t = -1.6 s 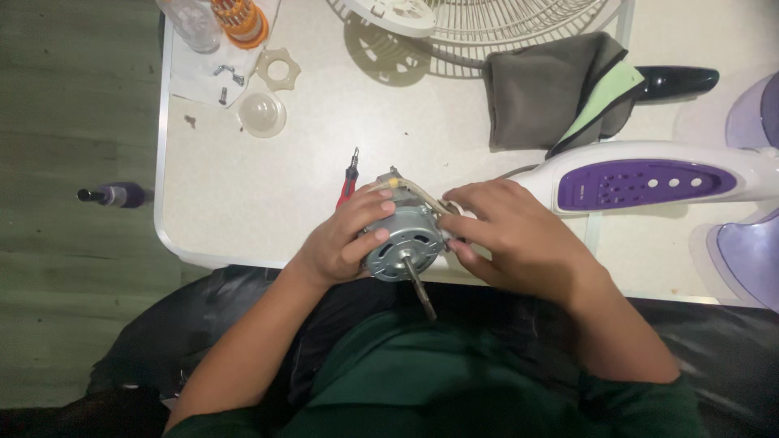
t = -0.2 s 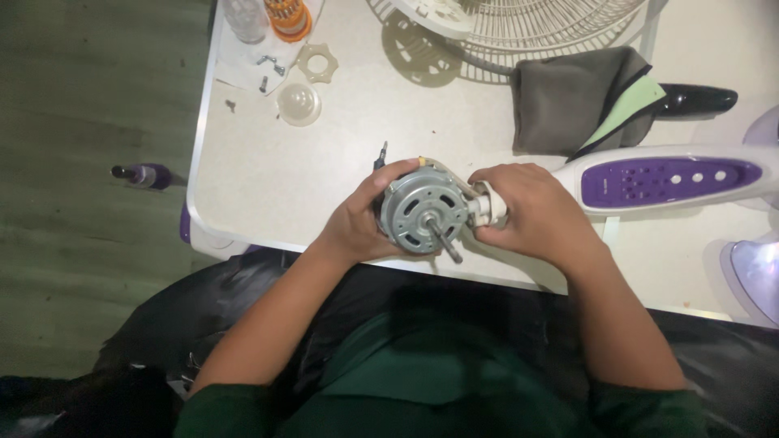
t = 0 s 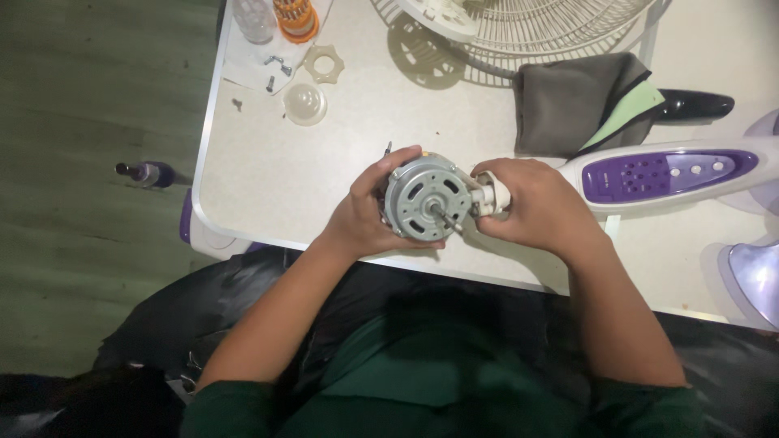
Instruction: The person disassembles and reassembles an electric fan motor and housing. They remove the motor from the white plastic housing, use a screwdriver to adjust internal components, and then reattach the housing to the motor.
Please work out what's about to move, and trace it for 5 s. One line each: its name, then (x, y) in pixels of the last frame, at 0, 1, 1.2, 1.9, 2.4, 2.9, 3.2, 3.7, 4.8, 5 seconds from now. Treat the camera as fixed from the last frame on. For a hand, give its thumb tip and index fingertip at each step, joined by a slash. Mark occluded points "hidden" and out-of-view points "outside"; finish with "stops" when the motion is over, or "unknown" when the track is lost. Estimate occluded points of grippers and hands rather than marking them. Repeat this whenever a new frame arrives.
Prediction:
silver fan motor: (427, 198) (427, 212) (424, 217) (420, 220) (418, 220) (419, 220) (421, 207) (422, 169) stops
white and purple fan housing: (660, 175) (659, 197) (661, 198) (667, 201) (666, 202) (668, 201) (675, 191) (678, 174) (673, 166) (675, 168)
left hand: (437, 250)/(397, 159) (431, 252)/(418, 178) (427, 252)/(416, 185) (424, 255)/(412, 187) (425, 255)/(410, 188) (424, 254)/(412, 187) (424, 250)/(414, 167) (436, 217)/(414, 127) stops
right hand: (484, 219)/(478, 177) (479, 232)/(478, 182) (485, 243)/(500, 175) (500, 234)/(505, 207) (495, 232)/(500, 205) (497, 229)/(505, 202) (499, 220)/(504, 189) (511, 186)/(510, 160) (508, 179)/(512, 157) (510, 176)/(512, 154)

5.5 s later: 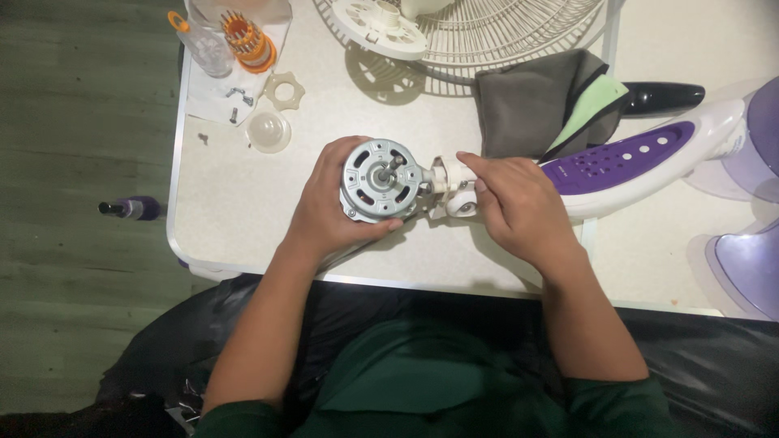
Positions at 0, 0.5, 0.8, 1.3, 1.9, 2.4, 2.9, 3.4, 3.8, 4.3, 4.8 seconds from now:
silver fan motor: (380, 180) (379, 179) (379, 180) (379, 182) (379, 178) (380, 176) (375, 166) (390, 170) (400, 214) (405, 249) (369, 102)
white and purple fan housing: (616, 167) (616, 167) (616, 166) (622, 172) (620, 169) (616, 167) (605, 175) (617, 186) (616, 213) (642, 265) (542, 366)
left hand: (399, 226)/(367, 143) (399, 225)/(366, 143) (399, 225)/(366, 144) (398, 228)/(366, 144) (400, 225)/(368, 142) (400, 220)/(365, 137) (392, 210)/(356, 126) (411, 221)/(370, 121) (406, 259)/(394, 158) (431, 316)/(358, 178) (279, 207)/(217, 64)
right hand: (480, 186)/(462, 158) (499, 194)/(483, 169) (494, 200)/(482, 167) (472, 220)/(480, 176) (473, 217)/(479, 173) (445, 218)/(450, 148) (449, 225)/(442, 140) (454, 210)/(469, 147) (457, 241)/(476, 155) (448, 237)/(492, 174) (419, 245)/(470, 113)

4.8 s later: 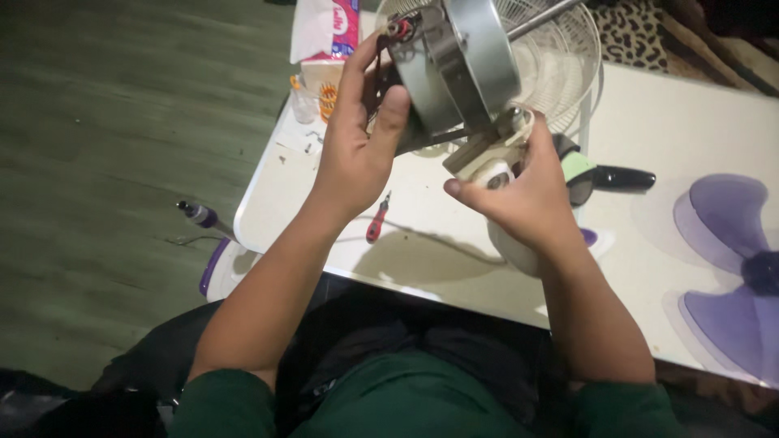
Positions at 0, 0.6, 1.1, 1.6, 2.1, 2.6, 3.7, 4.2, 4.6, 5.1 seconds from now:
silver fan motor: (453, 67) (416, 148) (421, 155) (423, 161) (422, 159) (427, 166) (418, 154) stops
white and purple fan housing: (526, 237) (528, 254) (528, 240) (525, 234) (527, 233) (526, 233) (512, 225) stops
red-handled screwdriver: (379, 220) (379, 220) (379, 220) (379, 220) (379, 220) (379, 220) (399, 231) (391, 231) stops
left hand: (401, 101)/(381, 46) (394, 157)/(382, 144) (404, 160)/(390, 162) (405, 165)/(397, 167) (417, 182)/(390, 158) (383, 193)/(363, 165) (397, 191)/(396, 192) stops
right hand: (452, 186)/(495, 112) (455, 217)/(457, 181) (453, 207)/(467, 174) (454, 205)/(470, 169) (453, 206)/(467, 173) (458, 207)/(468, 173) (435, 160)/(418, 139) (436, 162)/(419, 141) (437, 163)/(418, 144) (436, 156)/(432, 121)

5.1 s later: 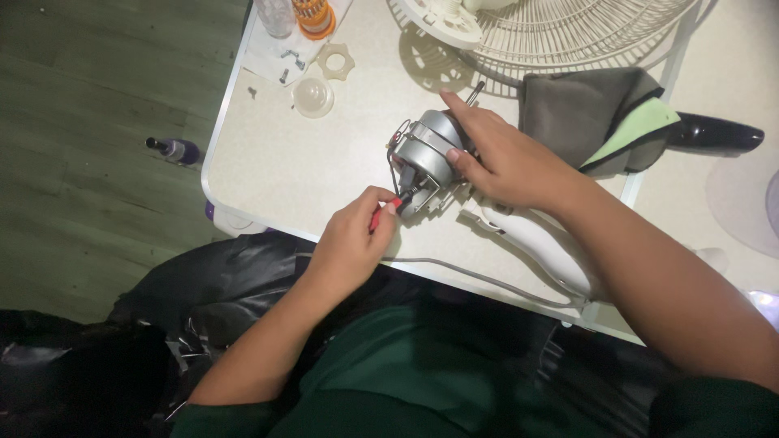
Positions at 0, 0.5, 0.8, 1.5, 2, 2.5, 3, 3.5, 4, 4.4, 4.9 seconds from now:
silver fan motor: (431, 150) (431, 149) (431, 146) (433, 150) (432, 150) (430, 147) (438, 142) (438, 142) (440, 142) (439, 140) (458, 135)
white and purple fan housing: (547, 247) (547, 247) (547, 247) (547, 247) (547, 247) (547, 247) (547, 247) (547, 247) (547, 247) (547, 247) (622, 242)
red-handled screwdriver: (393, 204) (399, 209) (404, 205) (406, 211) (404, 209) (404, 202) (414, 198) (422, 193) (427, 187) (413, 202) (357, 152)
left hand: (392, 209)/(391, 206) (407, 211)/(395, 206) (409, 214)/(394, 207) (399, 202)/(406, 213) (411, 214)/(394, 208) (401, 213)/(395, 200) (418, 201)/(400, 195) (425, 201)/(410, 196) (425, 208)/(413, 202) (420, 206)/(402, 197) (398, 162)/(376, 152)
right hand: (451, 154)/(448, 93) (451, 155)/(446, 96) (456, 152)/(444, 99) (456, 155)/(440, 116) (456, 157)/(439, 116) (455, 155)/(439, 112) (469, 146)/(451, 106) (468, 145)/(451, 105) (468, 145)/(453, 105) (469, 147)/(452, 106) (523, 238)/(546, 156)

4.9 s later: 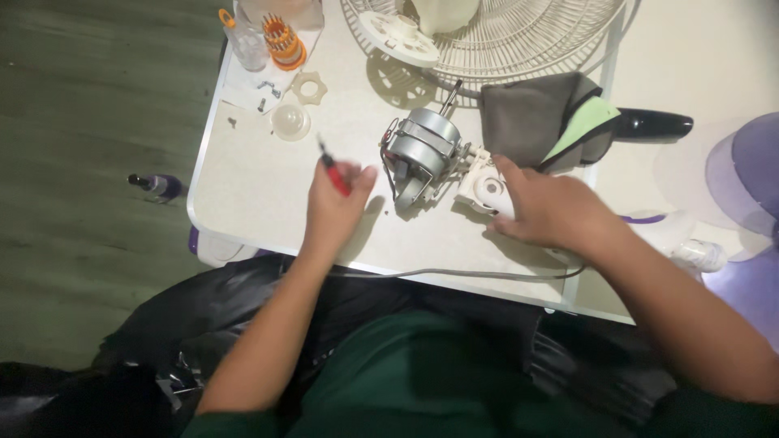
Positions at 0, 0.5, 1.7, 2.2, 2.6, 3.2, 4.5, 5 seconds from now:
silver fan motor: (422, 146) (428, 153) (406, 157) (395, 154) (388, 150) (395, 147) (391, 158) (394, 180)
white and purple fan housing: (578, 221) (593, 246) (582, 248) (561, 251) (552, 255) (550, 244) (555, 247) (574, 226)
red-handled screwdriver: (332, 170) (367, 149) (322, 175) (313, 178) (300, 166) (322, 173) (337, 180) (345, 185)
left hand: (371, 175)/(349, 170) (413, 170)/(388, 149) (378, 198)/(342, 181) (362, 191)/(333, 189) (348, 185)/(320, 173) (373, 184)/(344, 180) (383, 187)/(360, 177) (392, 193)/(359, 197)
right hand: (492, 229)/(500, 154) (501, 233)/(506, 164) (496, 248)/(508, 160) (484, 253)/(495, 164) (485, 259)/(495, 163) (482, 244)/(488, 154) (482, 237)/(469, 162) (504, 227)/(473, 188)

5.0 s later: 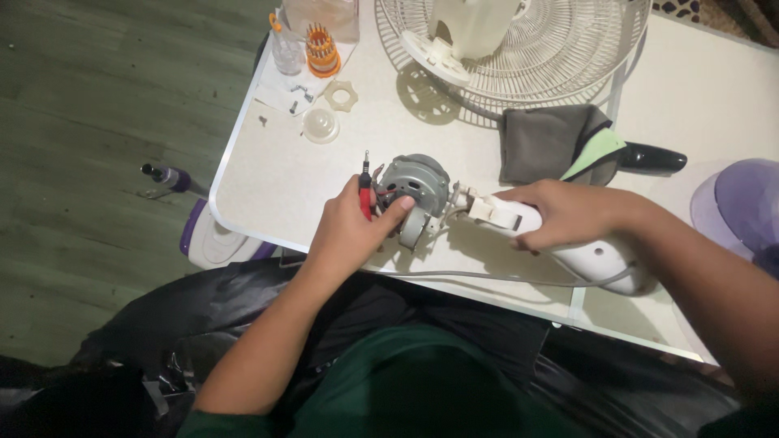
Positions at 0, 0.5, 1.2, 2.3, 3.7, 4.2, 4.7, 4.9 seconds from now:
silver fan motor: (414, 191) (421, 192) (426, 199) (438, 167) (436, 168) (447, 159) stops
white and purple fan housing: (587, 249) (611, 242) (606, 229) (608, 203) (607, 166) stops
red-handled screwdriver: (365, 191) (367, 208) (382, 220) (401, 158) (416, 150) (544, 206) (488, 196) (486, 197)
left hand: (411, 203)/(376, 204) (407, 258)/(376, 202) (414, 243)/(384, 211) (439, 211)/(413, 133) (445, 206)/(415, 125) (455, 201)/(433, 134) stops
right hand: (514, 247)/(483, 208) (541, 235)/(523, 230) (540, 232)/(518, 219) (521, 187)/(513, 132) (443, 157)/(437, 141) (534, 225)/(556, 173) (522, 241)/(503, 209) (522, 242)/(496, 207)

